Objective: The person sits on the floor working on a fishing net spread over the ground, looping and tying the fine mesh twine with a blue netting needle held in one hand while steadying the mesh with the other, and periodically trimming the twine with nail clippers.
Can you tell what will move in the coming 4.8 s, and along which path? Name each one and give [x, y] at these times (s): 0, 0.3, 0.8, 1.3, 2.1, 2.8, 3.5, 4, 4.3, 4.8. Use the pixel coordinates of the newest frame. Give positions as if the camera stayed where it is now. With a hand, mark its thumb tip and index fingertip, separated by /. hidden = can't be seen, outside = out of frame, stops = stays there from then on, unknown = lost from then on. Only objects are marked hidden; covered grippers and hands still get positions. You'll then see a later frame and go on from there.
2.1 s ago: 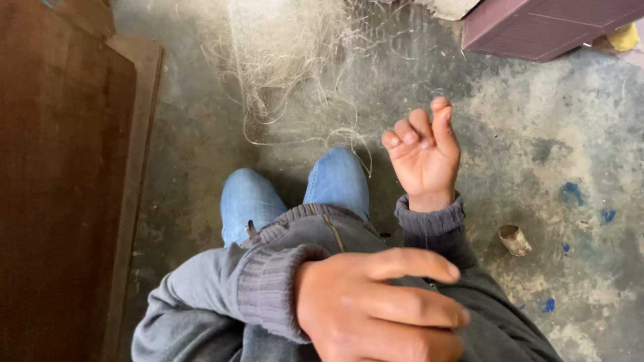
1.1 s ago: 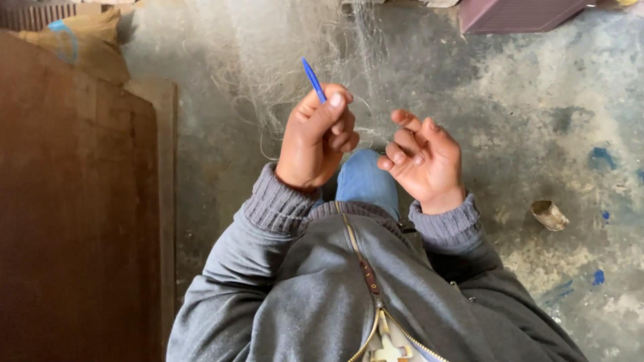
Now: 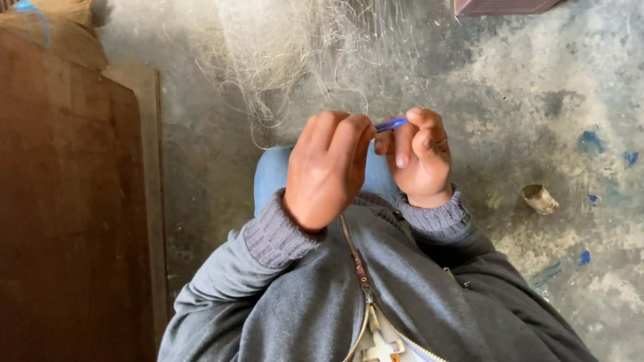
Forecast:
blue netting needle: [384, 127] [400, 123] [416, 193] [338, 346] [360, 117] [373, 113] [361, 195] [316, 139] [349, 194] [343, 210]
left hand: [369, 129]/[367, 121] [384, 129]/[390, 109] [426, 187]/[429, 194] [353, 319]/[352, 291] [341, 116]/[351, 104] [353, 109]/[361, 106] [353, 189]/[373, 175] [311, 151]/[315, 143] [353, 198]/[370, 193] [370, 209]/[389, 201]
right hand: [425, 135]/[414, 117] [425, 126]/[417, 122] [409, 127]/[403, 121] [374, 128]/[398, 118] [405, 94]/[401, 125] [407, 97]/[401, 127] [415, 120]/[405, 127] [420, 113]/[411, 124] [426, 114]/[417, 124] [381, 139]/[407, 129]

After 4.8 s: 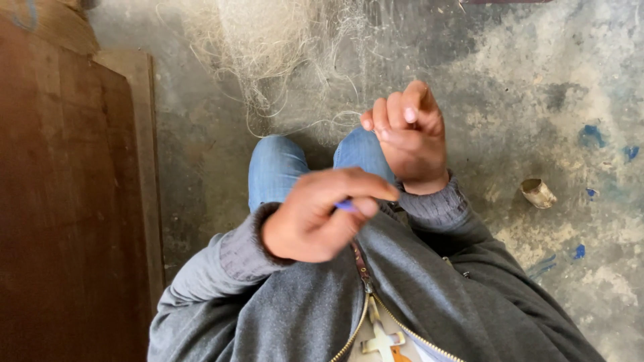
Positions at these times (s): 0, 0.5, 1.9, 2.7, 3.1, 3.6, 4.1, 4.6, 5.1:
blue netting needle: [345, 205] [374, 118] [403, 267] [370, 156] [381, 105] [410, 111] [256, 261] [362, 289] [454, 313]
left hand: [373, 205]/[393, 197] [367, 128]/[359, 118] [389, 264]/[410, 254] [350, 151]/[365, 140] [375, 108]/[371, 94] [397, 109]/[404, 92] [274, 263]/[274, 256] outside/[448, 338] [446, 243]/[446, 238]
right hand: [385, 130]/[412, 121] [429, 133]/[410, 122] [422, 108]/[406, 115] [411, 80]/[404, 112] [416, 92]/[411, 121] [402, 103]/[406, 123] [437, 89]/[421, 111] [470, 104]/[445, 121] [535, 102]/[490, 108]

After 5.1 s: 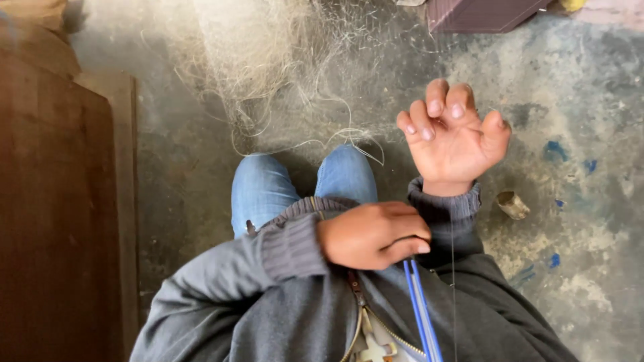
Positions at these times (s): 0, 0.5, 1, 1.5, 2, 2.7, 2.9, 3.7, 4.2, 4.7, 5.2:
blue netting needle: [421, 307] [421, 307] [421, 307] [421, 307] [421, 307] [421, 307] [421, 307] [421, 307] [421, 307] [421, 307] [422, 271]
silver nail clippers: hidden hidden hidden [374, 164] [383, 152] [393, 152] [394, 151] [386, 152] hidden hidden hidden
translucent white fishing net: [262, 52] [258, 51] [269, 49] [272, 45] [271, 48] [272, 52] [273, 52] [284, 48] [279, 43] [265, 32] [269, 29]
left hand: [426, 249]/[426, 245] [450, 290]/[450, 291] [433, 272]/[428, 276] [372, 159]/[376, 150] [392, 176]/[382, 148] [388, 149]/[398, 170] [388, 146]/[396, 169] [387, 158]/[396, 172] [414, 252]/[408, 250] [461, 278]/[439, 284] [404, 303]/[408, 297]
right hand: [493, 116]/[457, 121] [509, 118]/[469, 125] [489, 95]/[460, 112] [422, 162]/[429, 127] [384, 154]/[412, 135] [411, 140]/[423, 130] [413, 139]/[422, 131] [414, 138]/[417, 125] [472, 75]/[463, 83] [454, 76]/[447, 82] [458, 80]/[450, 86]

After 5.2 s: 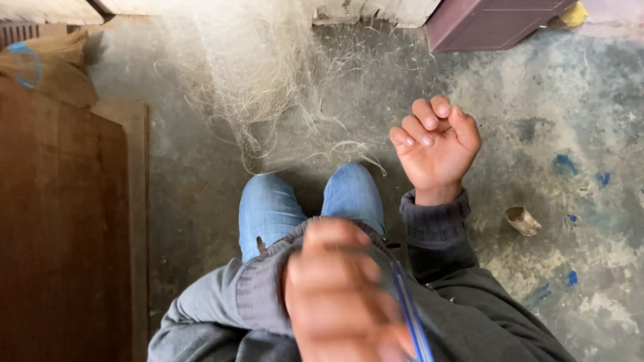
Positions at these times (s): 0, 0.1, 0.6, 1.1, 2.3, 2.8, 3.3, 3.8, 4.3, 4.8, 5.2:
blue netting needle: [412, 314] [400, 258] [365, 99] [282, 156] [276, 171] [302, 157] [288, 145] [280, 156] [297, 177] [241, 175] [205, 153]
translucent white fishing net: [268, 68] [269, 64] [268, 71] [271, 80] [265, 87] [247, 86] [243, 80] [236, 90] [240, 96] [243, 91] [235, 83]
left hand: [392, 349]/[395, 345] [421, 360]/[457, 347] [387, 113]/[382, 107] [301, 170]/[305, 164] [285, 153]/[282, 133] [325, 166]/[326, 164] [310, 153]/[310, 154] [303, 161]/[303, 160] [311, 187]/[306, 187] [268, 172]/[270, 169] [213, 141]/[232, 157]
right hand: [451, 111]/[444, 116] [453, 110]/[446, 117] [483, 127]/[471, 130] [450, 131]/[442, 136] [403, 146]/[395, 147] [381, 137]/[373, 136] [359, 145]/[355, 147] [328, 148]/[355, 153] [312, 169]/[338, 159] [327, 172]/[352, 161] [362, 159]/[362, 158]

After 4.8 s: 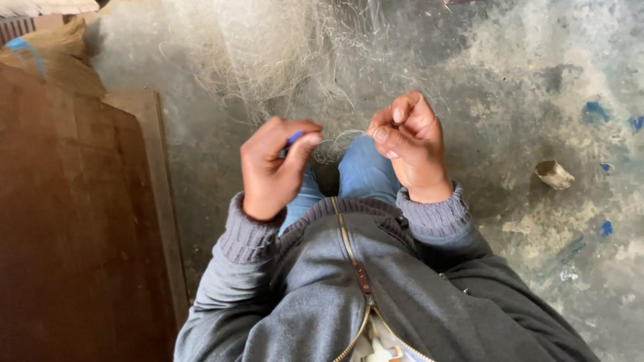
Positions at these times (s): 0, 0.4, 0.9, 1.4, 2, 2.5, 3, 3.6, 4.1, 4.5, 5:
blue netting needle: [292, 141] [259, 117] [372, 107] [393, 101] [427, 100] [455, 111] [534, 158] [414, 83] [400, 96] [393, 100] [399, 94]
translucent white fishing net: [280, 52] [274, 41] [280, 40] [294, 32] [341, 37] [323, 38] [318, 40] [337, 43] [323, 45] stops
left hand: [322, 133]/[322, 130] [269, 102]/[288, 118] [399, 111]/[400, 106] [421, 101]/[421, 97] [455, 96]/[457, 91] [451, 99]/[454, 95] [590, 218]/[595, 208] [438, 76]/[441, 71] [422, 93]/[423, 87] [415, 94]/[415, 88] [421, 89]/[422, 80]
right hand: [374, 131]/[401, 117] [417, 111]/[415, 110] [434, 93]/[430, 88] [434, 95]/[446, 85] [446, 77]/[464, 73] [432, 62]/[458, 65] [425, 47]/[444, 46] [430, 74]/[453, 70] [423, 76]/[450, 74] stops

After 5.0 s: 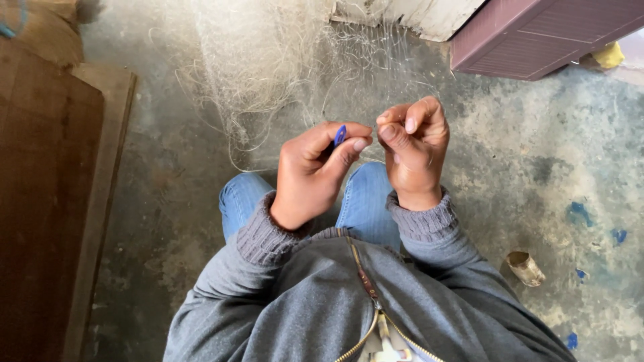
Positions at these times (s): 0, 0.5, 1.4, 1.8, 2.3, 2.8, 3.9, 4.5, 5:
blue netting needle: [338, 138] [344, 132] [242, 151] [229, 152] [218, 153] [311, 122] [370, 190] [313, 150] [164, 214]
translucent white fishing net: [264, 62] [266, 61] [262, 57] [266, 56] [273, 51] [270, 51] [259, 61] [247, 66] [245, 65]
left hand: [365, 139]/[368, 129] [373, 130]/[374, 121] [216, 145]/[238, 145] [203, 147]/[220, 140] [192, 150]/[210, 145] [303, 126]/[319, 106] [371, 196]/[373, 192] [308, 164]/[320, 135] [182, 222]/[202, 211]
right hand: [383, 122]/[414, 130] [387, 122]/[414, 131] [391, 119]/[424, 119] [390, 121]/[423, 120] [390, 122]/[420, 122] [368, 130]/[403, 128] [377, 129]/[411, 125] [378, 128]/[410, 124] [375, 129]/[400, 127]

